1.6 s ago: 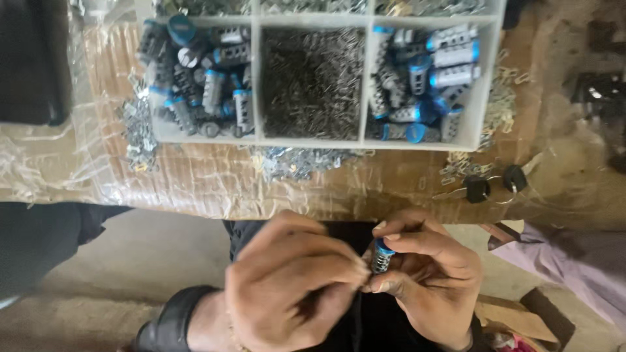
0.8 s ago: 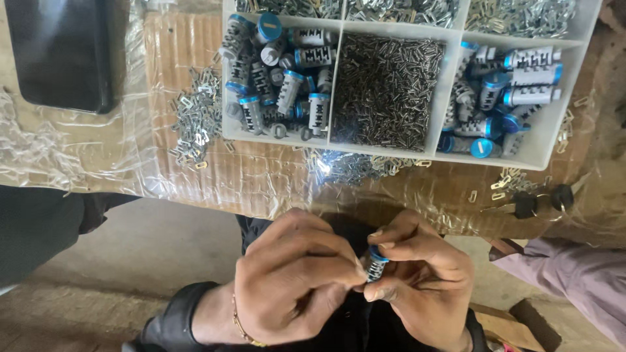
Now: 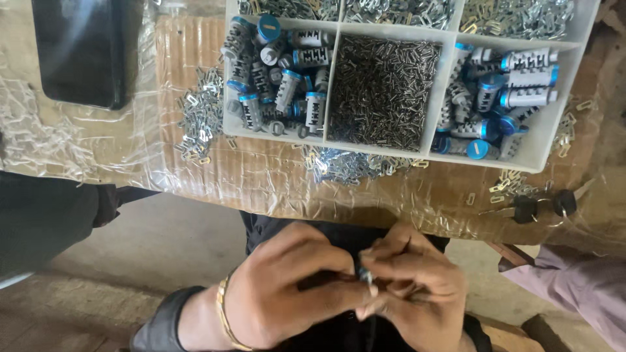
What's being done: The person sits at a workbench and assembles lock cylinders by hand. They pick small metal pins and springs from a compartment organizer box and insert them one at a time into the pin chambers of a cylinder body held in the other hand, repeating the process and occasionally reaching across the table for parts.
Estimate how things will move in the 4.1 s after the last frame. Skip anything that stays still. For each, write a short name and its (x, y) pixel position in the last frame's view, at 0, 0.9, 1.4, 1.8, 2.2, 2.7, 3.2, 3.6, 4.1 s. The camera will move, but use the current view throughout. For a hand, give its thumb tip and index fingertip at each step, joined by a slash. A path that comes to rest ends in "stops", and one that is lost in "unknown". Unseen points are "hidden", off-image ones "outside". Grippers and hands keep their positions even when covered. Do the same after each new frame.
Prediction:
blue-capped lock cylinder: (367, 275) (397, 261) (434, 278) (492, 286) (434, 271) (435, 290) (602, 268) (388, 242) (408, 267)
pair of black-headed keys on a ring: (545, 207) (545, 207) (545, 207) (545, 207) (545, 207) (545, 207) (551, 216) (356, 223) (378, 247)
left hand: (349, 303)/(364, 295) (374, 274)/(382, 275) (420, 301)/(443, 297) (439, 256)/(458, 231) (412, 283)/(430, 287) (443, 318)/(468, 299) (525, 241)/(557, 226) (362, 255)/(340, 235) (364, 280)/(338, 257)
right hand: (368, 302)/(371, 265) (395, 279)/(405, 243) (428, 300)/(437, 264) (483, 304)/(500, 272) (428, 291)/(445, 261) (443, 303)/(444, 274) (594, 277)/(618, 267) (403, 247)/(415, 230) (432, 257)/(427, 237)

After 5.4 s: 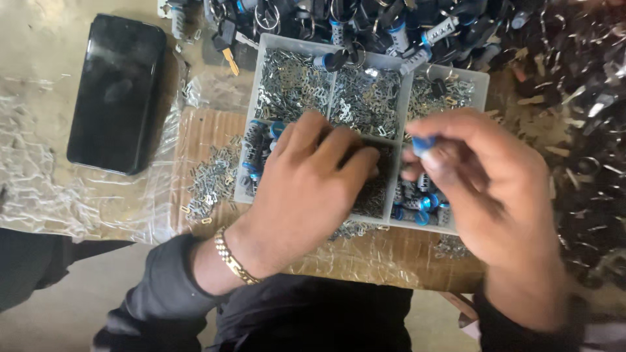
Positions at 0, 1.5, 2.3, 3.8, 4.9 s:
blue-capped lock cylinder: (424, 147) (408, 181) (419, 163) (411, 175) (414, 181)
left hand: (359, 175)/(365, 160) (382, 186)/(386, 173) (376, 170)/(382, 147) (385, 183)/(389, 162) (397, 182)/(394, 169)
right hand: (422, 158)/(410, 126) (405, 188)/(420, 168) (414, 176)/(435, 145) (412, 187)/(430, 162) (410, 189)/(433, 162)

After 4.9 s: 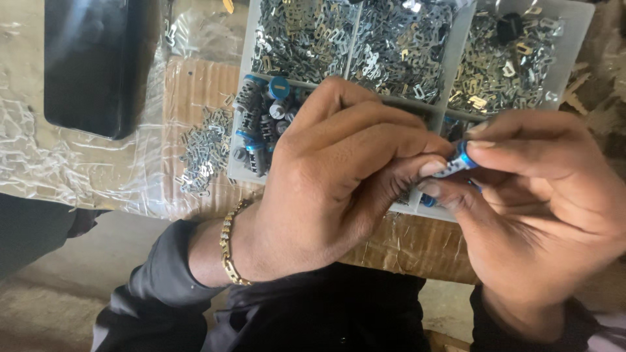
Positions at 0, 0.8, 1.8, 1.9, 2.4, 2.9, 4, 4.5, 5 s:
blue-capped lock cylinder: (454, 163) (470, 147) (460, 163) (454, 164) (450, 172) (481, 146) (474, 315) (592, 305) (505, 328)
left hand: (431, 168)/(428, 151) (440, 178)/(430, 154) (430, 177)/(418, 163) (427, 176)/(416, 167) (419, 183)/(413, 168) (424, 150)/(441, 124) outside (469, 291)/(509, 278) (196, 271)/(195, 279)
right hand: (447, 173)/(485, 139) (455, 170)/(500, 132) (448, 181)/(490, 148) (443, 178)/(482, 147) (437, 180)/(483, 153) (462, 159)/(520, 107) (457, 335)/(491, 319) (561, 323)/(620, 316) (489, 345)/(539, 323)

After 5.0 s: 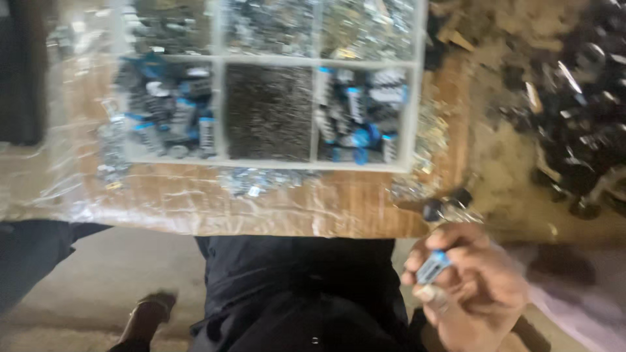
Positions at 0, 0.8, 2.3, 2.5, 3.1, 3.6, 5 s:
blue-capped lock cylinder: (432, 267) (335, 285) (337, 268) (335, 263) (324, 265) (249, 274) (360, 270)
left hand: (167, 277)/(168, 285) (255, 234)/(249, 205) (228, 237)/(214, 227) (233, 259)/(234, 243) (286, 268)/(282, 262) (203, 297)/(193, 281) (306, 269)/(309, 265)
right hand: (422, 288)/(458, 255) (326, 306)/(342, 268) (330, 289)/(346, 248) (329, 287)/(344, 246) (322, 285)/(334, 247) (252, 297)/(249, 266) (352, 291)/(366, 255)

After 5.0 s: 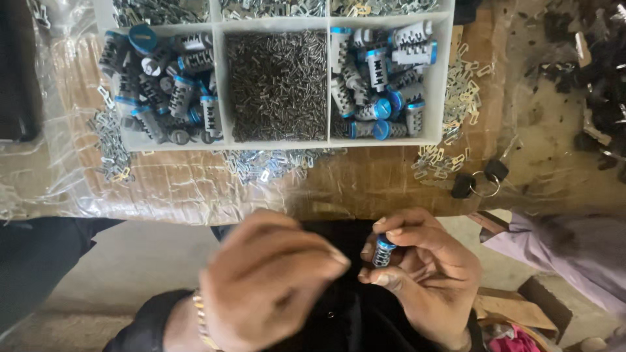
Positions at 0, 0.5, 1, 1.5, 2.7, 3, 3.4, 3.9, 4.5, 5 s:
blue-capped lock cylinder: (383, 252) (367, 275) (439, 255) (376, 251) (304, 252) (326, 251) (341, 268) (355, 249) (334, 268) (447, 262)
left hand: (326, 255)/(330, 251) (352, 274)/(362, 243) (388, 214)/(394, 177) (305, 245)/(308, 239) (194, 222)/(181, 208) (286, 279)/(278, 271) (320, 281)/(330, 264) (267, 235)/(263, 229) (307, 284)/(315, 276) (374, 232)/(392, 212)
right hand: (376, 275)/(390, 237) (377, 288)/(384, 261) (431, 277)/(450, 251) (373, 272)/(387, 233) (308, 271)/(309, 237) (323, 270)/(331, 233) (347, 281)/(351, 260) (355, 267)/(365, 231) (344, 285)/(347, 253) (438, 277)/(459, 250)

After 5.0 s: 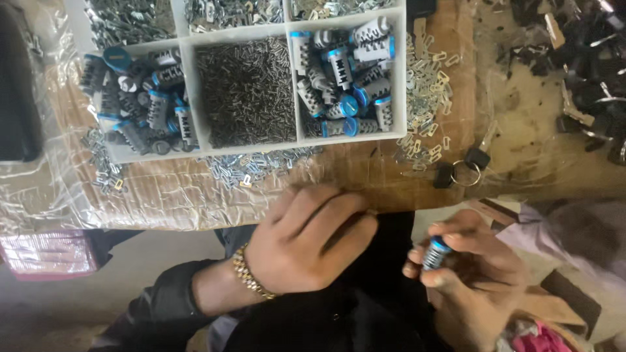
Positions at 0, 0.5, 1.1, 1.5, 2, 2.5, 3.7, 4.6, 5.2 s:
blue-capped lock cylinder: (435, 254) (338, 256) (510, 231) (316, 254) hidden hidden hidden hidden hidden
pair of black-headed keys on a ring: (462, 169) (462, 169) (461, 243) (249, 264) hidden hidden hidden hidden hidden
blue-capped lock cylinder: hidden hidden hidden hidden hidden (372, 74) (299, 39) (308, 52) (306, 63)
left hand: (355, 227)/(370, 205) (320, 288)/(326, 263) (422, 245)/(419, 219) (281, 263)/(256, 250) (163, 222)/(155, 233) (236, 71)/(224, 61) (256, 80)/(235, 64) (244, 67)/(218, 35) (246, 81)/(220, 62)
right hand: (427, 270)/(447, 242) (342, 274)/(345, 240) (494, 245)/(523, 225) (333, 255)/(338, 242) (364, 199)/(365, 172) (398, 58)/(366, 41) (296, 64)/outside (308, 70)/(313, 12) (304, 75)/(313, 37)

